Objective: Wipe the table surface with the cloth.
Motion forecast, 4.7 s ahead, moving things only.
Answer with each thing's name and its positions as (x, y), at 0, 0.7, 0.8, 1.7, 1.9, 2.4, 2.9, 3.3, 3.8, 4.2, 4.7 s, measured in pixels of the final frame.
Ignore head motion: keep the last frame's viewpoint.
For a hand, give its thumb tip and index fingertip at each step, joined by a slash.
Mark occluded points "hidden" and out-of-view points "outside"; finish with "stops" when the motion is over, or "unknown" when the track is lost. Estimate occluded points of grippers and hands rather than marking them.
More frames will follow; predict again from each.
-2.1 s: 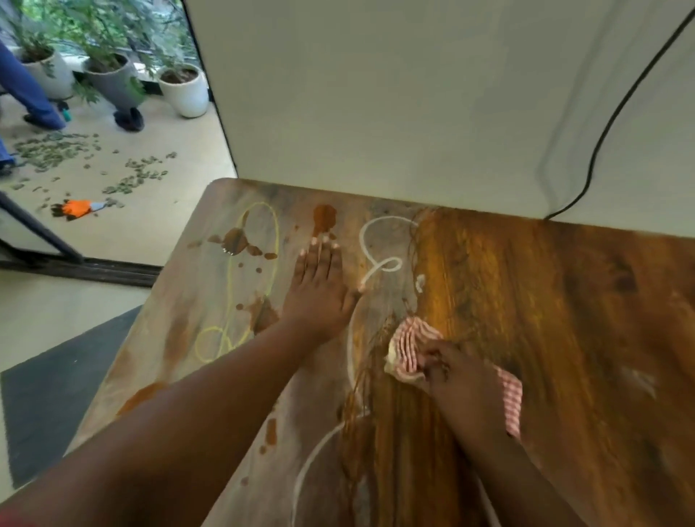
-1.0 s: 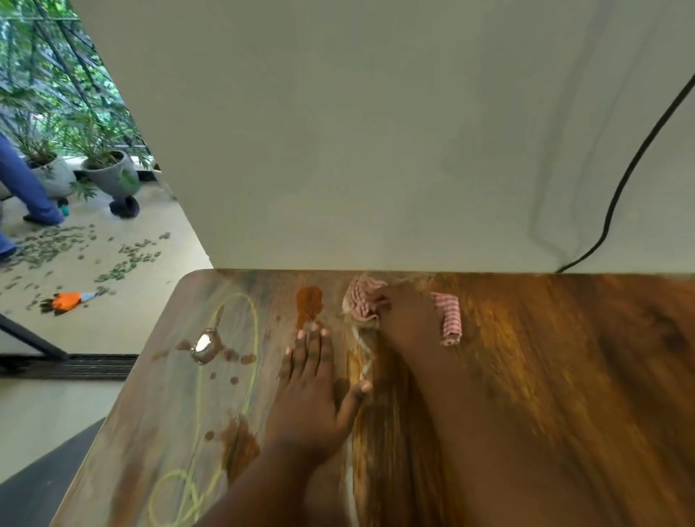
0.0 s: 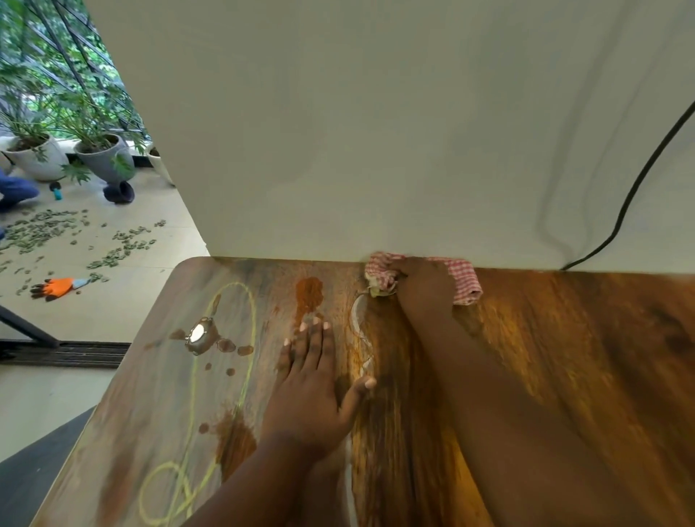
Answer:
red and white checkered cloth: (419, 275) (402, 275) (388, 274) (343, 274) (374, 297) (385, 334) (381, 428) (410, 522) outside outside outside
left hand: (364, 379)/(322, 318) (364, 374)/(321, 318) (366, 373)/(318, 317) (362, 371)/(311, 315) (363, 372)/(311, 316) (355, 404)/(299, 332) outside/(292, 428) outside/(247, 513) outside outside unknown
right hand: (408, 277)/(395, 263) (389, 277)/(380, 269) (370, 271)/(364, 264) (326, 284)/(313, 274) (363, 309)/(350, 301) (368, 344)/(358, 330) (351, 460)/(329, 429) outside/(353, 509) outside outside outside

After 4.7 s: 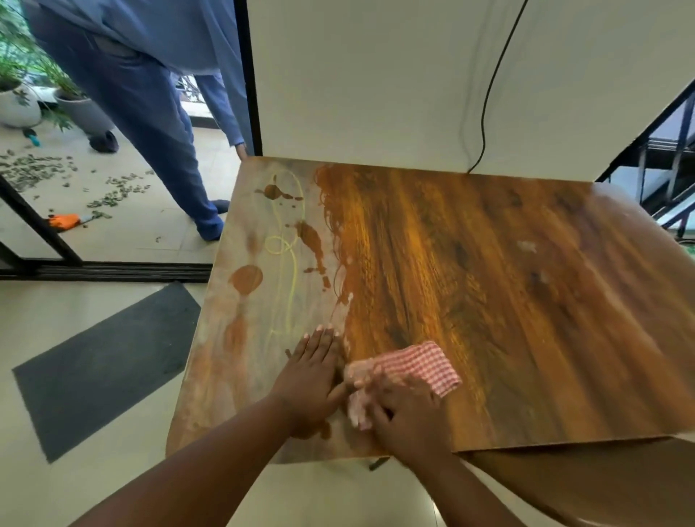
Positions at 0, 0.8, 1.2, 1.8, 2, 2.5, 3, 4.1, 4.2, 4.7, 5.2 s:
red and white checkered cloth: (400, 376) (423, 402) (411, 415) (397, 413) (378, 429) (380, 441) (353, 431) (352, 335) (366, 338) (355, 280) (343, 233)
left hand: (358, 378)/(339, 329) (311, 475)/(260, 399) (289, 482)/(226, 410) (285, 432)/(253, 360) (293, 428)/(271, 356) (300, 423)/(283, 350) (268, 391)/(258, 348) (301, 272)/(291, 244) stops
right hand: (369, 396)/(366, 378) (400, 423)/(388, 404) (395, 442)/(377, 419) (371, 426)/(362, 400) (347, 466)/(338, 429) (367, 452)/(356, 434) (339, 454)/(323, 428) (331, 366)/(321, 352) (346, 368)/(336, 351) (335, 299)/(327, 285) (327, 239)/(322, 229)

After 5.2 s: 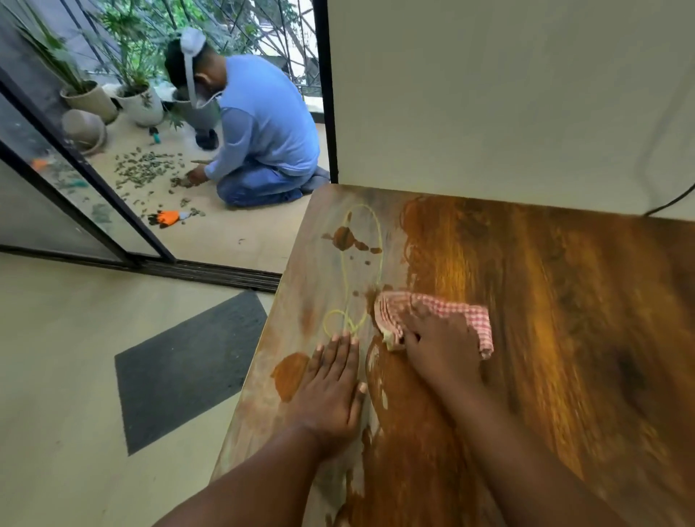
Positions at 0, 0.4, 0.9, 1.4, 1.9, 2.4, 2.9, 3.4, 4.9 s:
red and white checkered cloth: (431, 317) (434, 281) (428, 305) (422, 218) (429, 219) (432, 203) (409, 206) (379, 204) (396, 205)
left hand: (364, 377)/(354, 334) (366, 379)/(357, 333) (382, 355)/(358, 303) (354, 264)/(324, 227) stops
right hand: (407, 325)/(403, 304) (408, 281)/(405, 266) (402, 313)/(399, 289) (407, 218)/(409, 215) (414, 220)/(411, 216) (416, 204)/(415, 197) (387, 211)/(382, 203) (358, 204)/(355, 203) (382, 206)/(380, 200)

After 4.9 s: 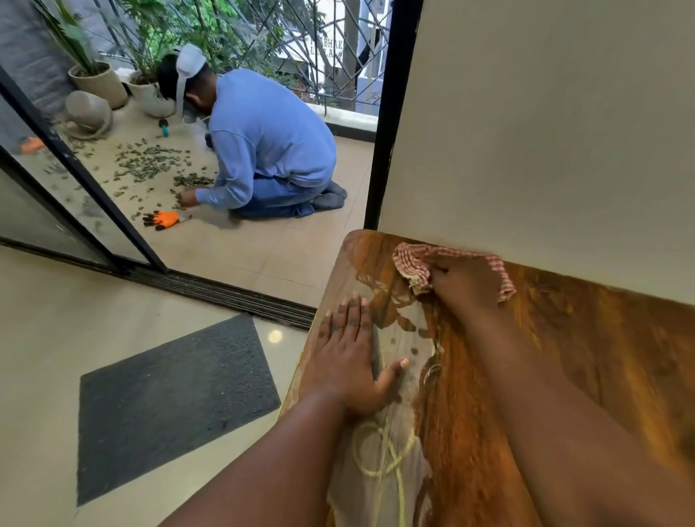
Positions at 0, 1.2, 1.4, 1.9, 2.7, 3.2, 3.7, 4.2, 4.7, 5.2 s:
red and white checkered cloth: (451, 267) (466, 483) (442, 447) outside outside outside outside outside outside outside
left hand: (404, 358)/(362, 297) (355, 371)/(304, 305) (338, 500)/(301, 394) outside outside outside outside outside outside outside
right hand: (434, 267)/(428, 256) (445, 503)/(420, 465) (404, 452)/(396, 413) outside outside outside outside outside outside outside

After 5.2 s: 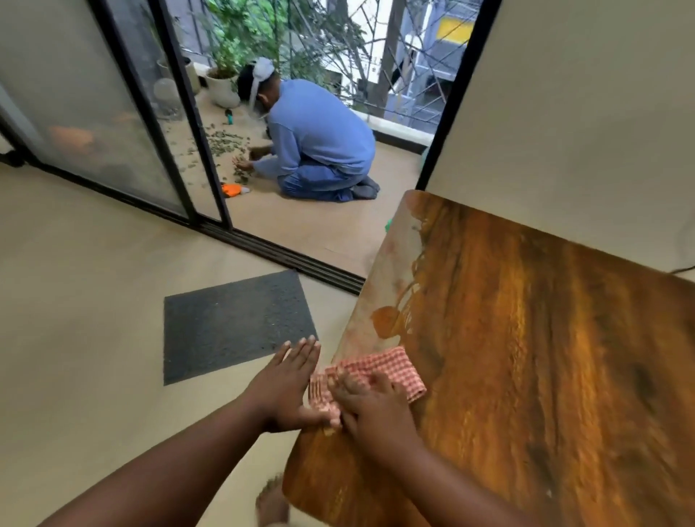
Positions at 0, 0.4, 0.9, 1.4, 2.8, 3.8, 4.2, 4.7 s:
red and white checkered cloth: (365, 381) (408, 348) (408, 337) (416, 343) (418, 269) (419, 228) (425, 202) (441, 213)
left hand: (339, 419)/(320, 340) (348, 343)/(346, 306) (338, 312)/(357, 296) (330, 311)/(342, 300) (399, 258)/(372, 234) (414, 271)/(373, 238) stops
right hand: (339, 404)/(330, 380) (378, 344)/(378, 332) (383, 335)/(387, 320) (395, 352)/(390, 338) (402, 283)/(391, 276) (404, 238)/(397, 225) (407, 189)/(405, 187) (420, 209)/(420, 202)

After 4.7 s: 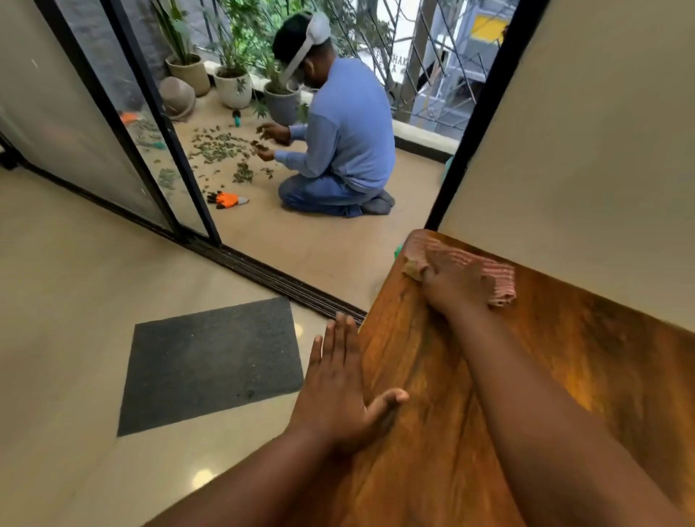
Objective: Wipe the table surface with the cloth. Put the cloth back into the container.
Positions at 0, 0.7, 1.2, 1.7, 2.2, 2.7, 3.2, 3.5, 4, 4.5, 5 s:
red and white checkered cloth: (459, 269) outside outside outside outside hidden hidden hidden hidden hidden hidden
left hand: (402, 390)/(349, 319) outside/(322, 495) outside outside outside unknown
right hand: (427, 263)/(429, 248) outside outside outside outside unknown

